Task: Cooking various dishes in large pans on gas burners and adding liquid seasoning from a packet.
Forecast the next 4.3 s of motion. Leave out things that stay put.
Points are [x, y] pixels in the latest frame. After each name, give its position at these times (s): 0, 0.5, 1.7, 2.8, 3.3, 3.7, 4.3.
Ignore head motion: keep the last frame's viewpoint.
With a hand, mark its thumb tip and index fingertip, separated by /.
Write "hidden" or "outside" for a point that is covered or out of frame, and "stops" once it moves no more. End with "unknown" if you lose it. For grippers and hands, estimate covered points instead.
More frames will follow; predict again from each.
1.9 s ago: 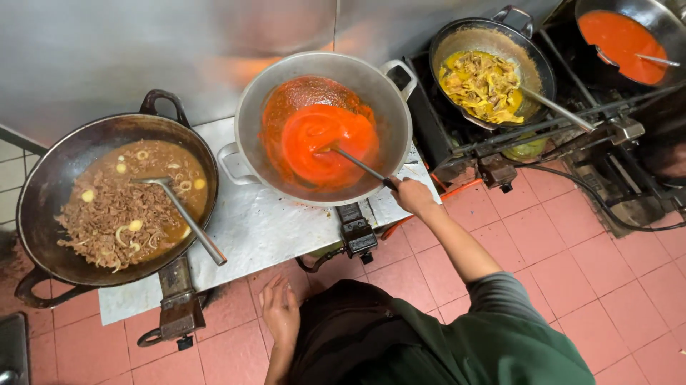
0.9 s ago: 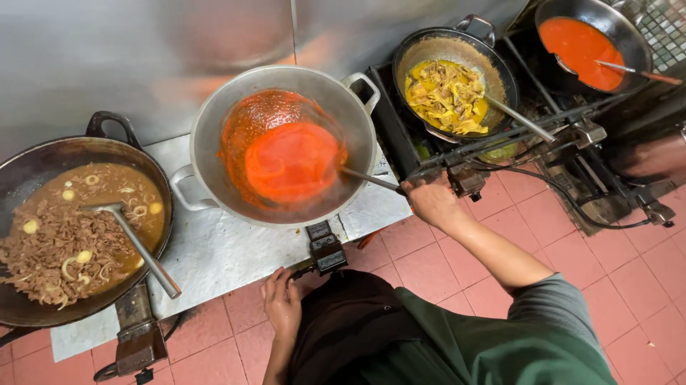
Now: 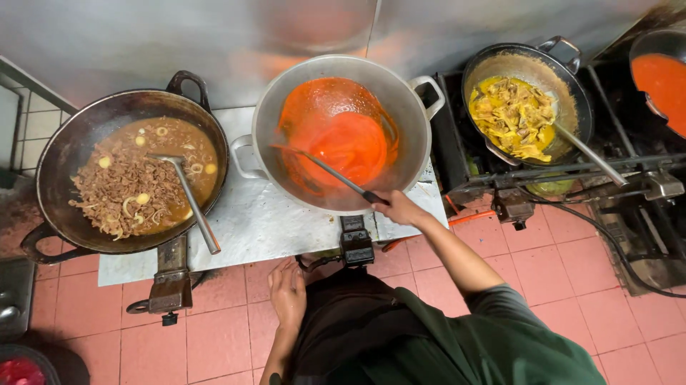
long spatula with dark wooden handle: [337, 175] [382, 179] [399, 179] [408, 192] [374, 135] [422, 125] [364, 191]
left hand: [297, 273]/[296, 264] [306, 271]/[306, 260] [316, 276]/[316, 265] [318, 272]/[317, 263] [325, 277]/[324, 269] [333, 283]/[331, 275] [282, 327]/[280, 317]
right hand: [373, 206]/[368, 195] [415, 209]/[414, 193] [428, 210]/[425, 193] [454, 213]/[446, 193] [407, 165]/[399, 148] [457, 151]/[448, 134] [385, 219]/[389, 202]

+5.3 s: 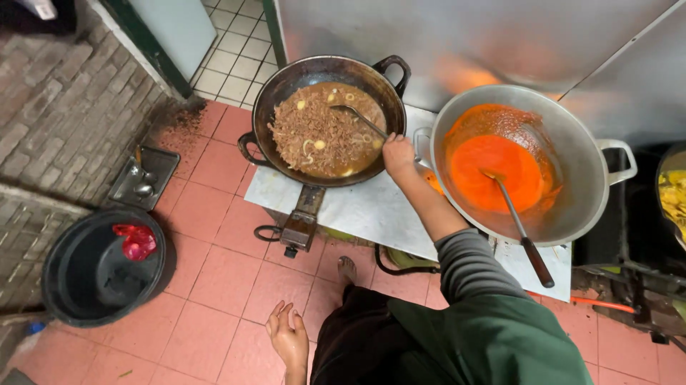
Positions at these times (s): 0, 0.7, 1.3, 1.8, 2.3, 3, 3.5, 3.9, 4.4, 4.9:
all-metal long-handled spatula: [374, 126] [382, 126] [374, 122] [411, 156] [374, 143] [396, 151] [366, 160] [361, 136] [398, 151] [365, 165]
left hand: [294, 313]/[290, 303] [298, 253]/[296, 244] [279, 237]/[280, 230] [272, 241]/[272, 233] [277, 234]/[278, 227] stops
right hand: [391, 145]/[393, 137] [392, 137]/[397, 134] [418, 149]/[413, 132] [429, 156]/[435, 157] [388, 164]/[396, 161] [420, 156]/[425, 160] [378, 178]/[385, 174] [406, 171]/[401, 152] [424, 157]/[429, 161] [376, 183]/[384, 182]

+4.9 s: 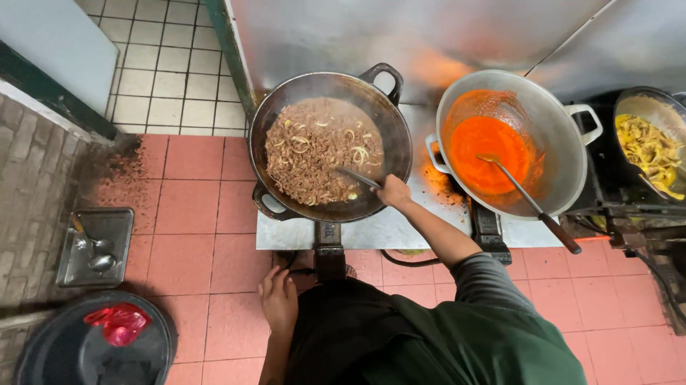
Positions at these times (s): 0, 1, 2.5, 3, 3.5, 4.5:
all-metal long-handled spatula: [360, 178] [389, 159] [399, 162] [370, 158] [397, 138] [378, 172]
left hand: [288, 279]/[285, 270] [294, 274]/[291, 265] [294, 279]/[290, 271] [289, 278]/[286, 269] [282, 282]/[279, 272] [277, 289]/[274, 280]
right hand: [372, 191]/[378, 187] [430, 175]/[423, 160] [423, 163]/[430, 161] [393, 178]/[399, 175] [421, 154]/[426, 149] [406, 198]/[407, 187]

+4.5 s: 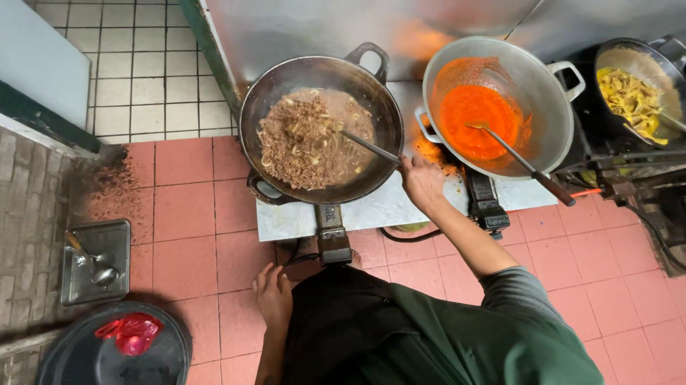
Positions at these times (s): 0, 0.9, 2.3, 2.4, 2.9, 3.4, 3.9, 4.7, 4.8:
left hand: [284, 275]/[280, 267] [288, 288]/[284, 280] [631, 347]/[653, 347] outside outside outside outside outside outside
right hand: [401, 168]/[401, 157] [395, 176]/[389, 158] outside outside outside outside outside outside outside

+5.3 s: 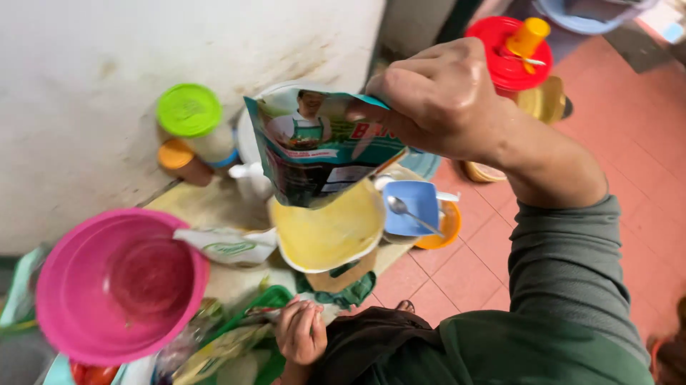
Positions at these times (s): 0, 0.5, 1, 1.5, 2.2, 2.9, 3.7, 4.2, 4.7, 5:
teal Bango soy sauce pouch: [319, 145] [624, 178] [658, 181] outside outside outside outside outside outside outside
left hand: [315, 306]/[312, 301] [468, 244]/[465, 193] [559, 225]/[587, 222] [673, 146]/[672, 167] outside outside outside outside outside outside
right hand: [356, 115]/[387, 102] [563, 217]/[575, 204] [654, 187]/outside outside outside outside outside outside outside outside

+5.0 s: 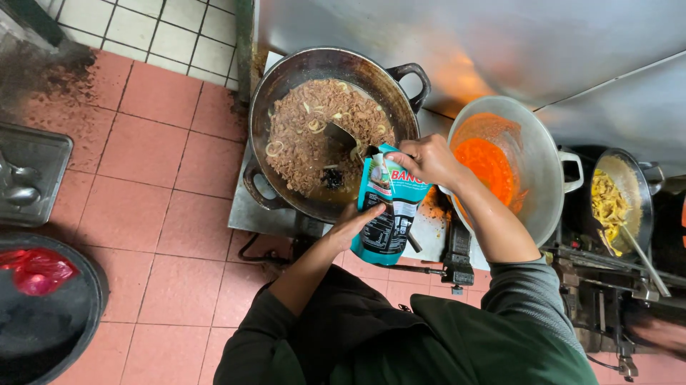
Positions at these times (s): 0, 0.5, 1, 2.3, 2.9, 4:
teal Bango soy sauce pouch: [389, 206] [389, 207] [381, 171] [419, 244] [435, 281] [466, 337]
left hand: [382, 207]/[387, 202] [383, 208]/[388, 204] [364, 196]/[352, 157] [346, 179]/[379, 194] [285, 189]/[296, 180] [329, 239]/[338, 220]
right hand: [390, 158]/[405, 160] [391, 159]/[411, 161] [405, 167]/[420, 166] [431, 236]/[451, 239] [451, 280]/[462, 284] [479, 338]/[495, 353]

